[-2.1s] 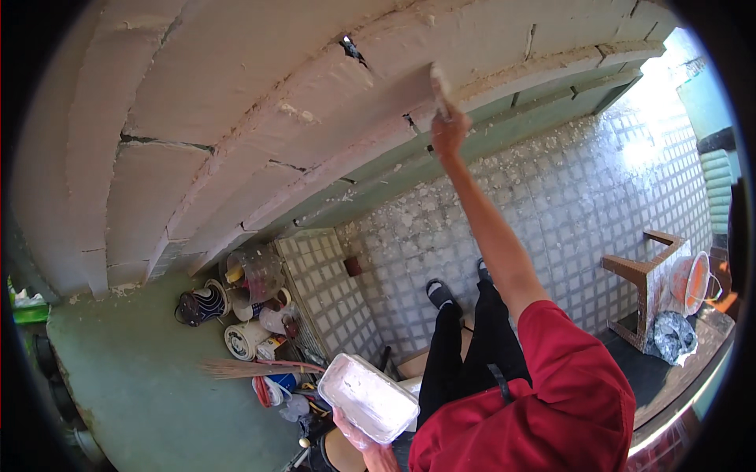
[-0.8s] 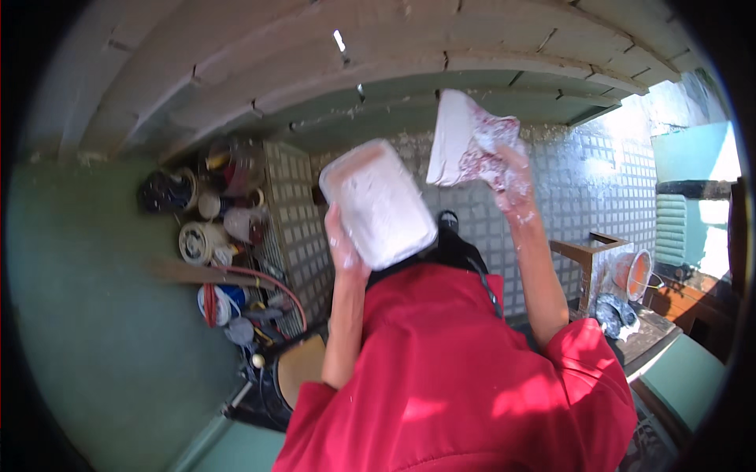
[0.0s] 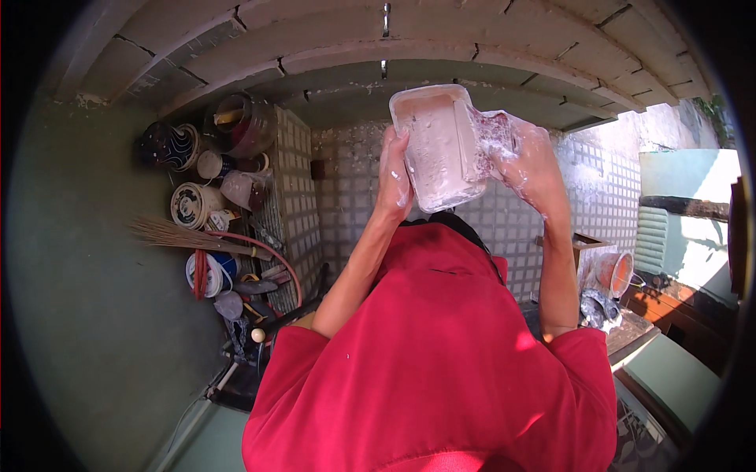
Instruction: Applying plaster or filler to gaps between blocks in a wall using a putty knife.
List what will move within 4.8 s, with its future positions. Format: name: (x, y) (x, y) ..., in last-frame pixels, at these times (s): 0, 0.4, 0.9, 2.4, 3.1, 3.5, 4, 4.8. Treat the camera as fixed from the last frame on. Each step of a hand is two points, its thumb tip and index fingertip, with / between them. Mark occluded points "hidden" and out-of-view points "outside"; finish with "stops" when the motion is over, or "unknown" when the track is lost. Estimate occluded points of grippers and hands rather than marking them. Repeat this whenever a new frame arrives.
rectangular plastic tub of plaster: (438, 147) (439, 148) (439, 149) (440, 140) (434, 134) (411, 162) (397, 167) (390, 173)
wide red putty knife: (484, 146) (471, 144) (458, 142) (474, 135) (494, 68) (458, 57) (455, 54) (459, 27)
left hand: (403, 132)/(417, 125) (409, 129)/(423, 126) (407, 131)/(425, 121) (409, 116)/(433, 115) (404, 126)/(415, 117) (379, 155)/(387, 143) (363, 164)/(371, 152) (358, 171)/(365, 156)
right hand: (494, 153)/(492, 131) (487, 156)/(487, 129) (475, 150)/(476, 131) (489, 152)/(483, 128) (501, 78)/(496, 65) (460, 61)/(461, 53) (454, 51)/(453, 49) (454, 23)/(457, 23)

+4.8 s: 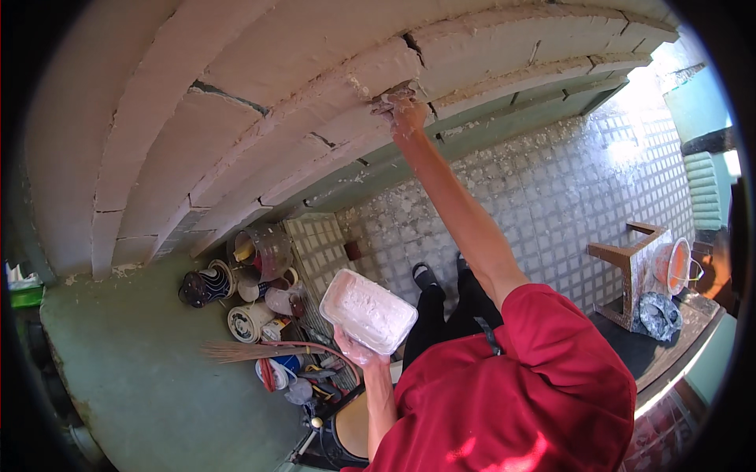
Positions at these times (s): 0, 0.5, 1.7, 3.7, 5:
rectangular plastic tub of plaster: (369, 312) (368, 320) (373, 337) (345, 344) (346, 340)
wide red putty knife: (395, 98) (414, 121) (409, 102) (363, 127) (378, 131)
left hand: (335, 326)/(345, 299) (336, 334)/(345, 307) (341, 347)/(351, 325) (315, 351)/(327, 332) (314, 348)/(328, 329)
right hand: (386, 97)/(390, 94) (406, 120)/(409, 115) (404, 125)/(400, 110) (366, 149)/(356, 134) (371, 126)/(373, 123)

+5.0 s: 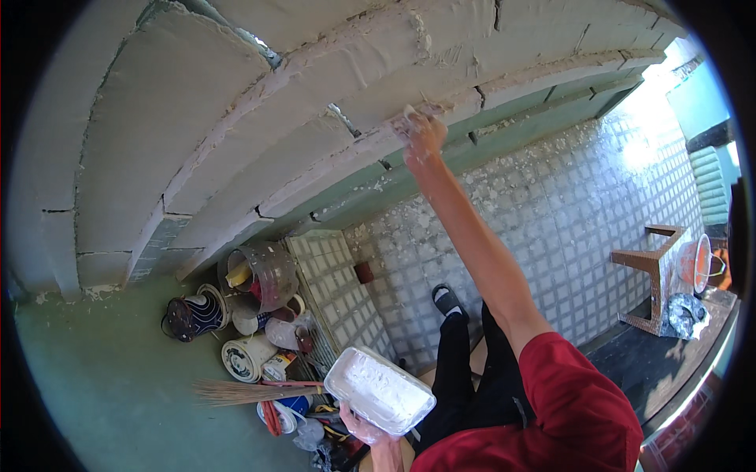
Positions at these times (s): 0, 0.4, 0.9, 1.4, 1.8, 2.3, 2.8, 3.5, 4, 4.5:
wide red putty knife: (413, 119) (424, 115) (400, 113) (413, 98) (476, 82) (405, 113) (434, 100) (398, 116) (427, 78) (393, 106)
right hand: (404, 113)/(406, 109) (401, 121)/(405, 128) (389, 125)/(387, 134) (412, 123)/(410, 128) (471, 101)/(471, 98) (420, 136)/(418, 127) (436, 122)/(434, 108) (412, 139)/(409, 123) (427, 106)/(424, 89) (393, 139)/(388, 108)

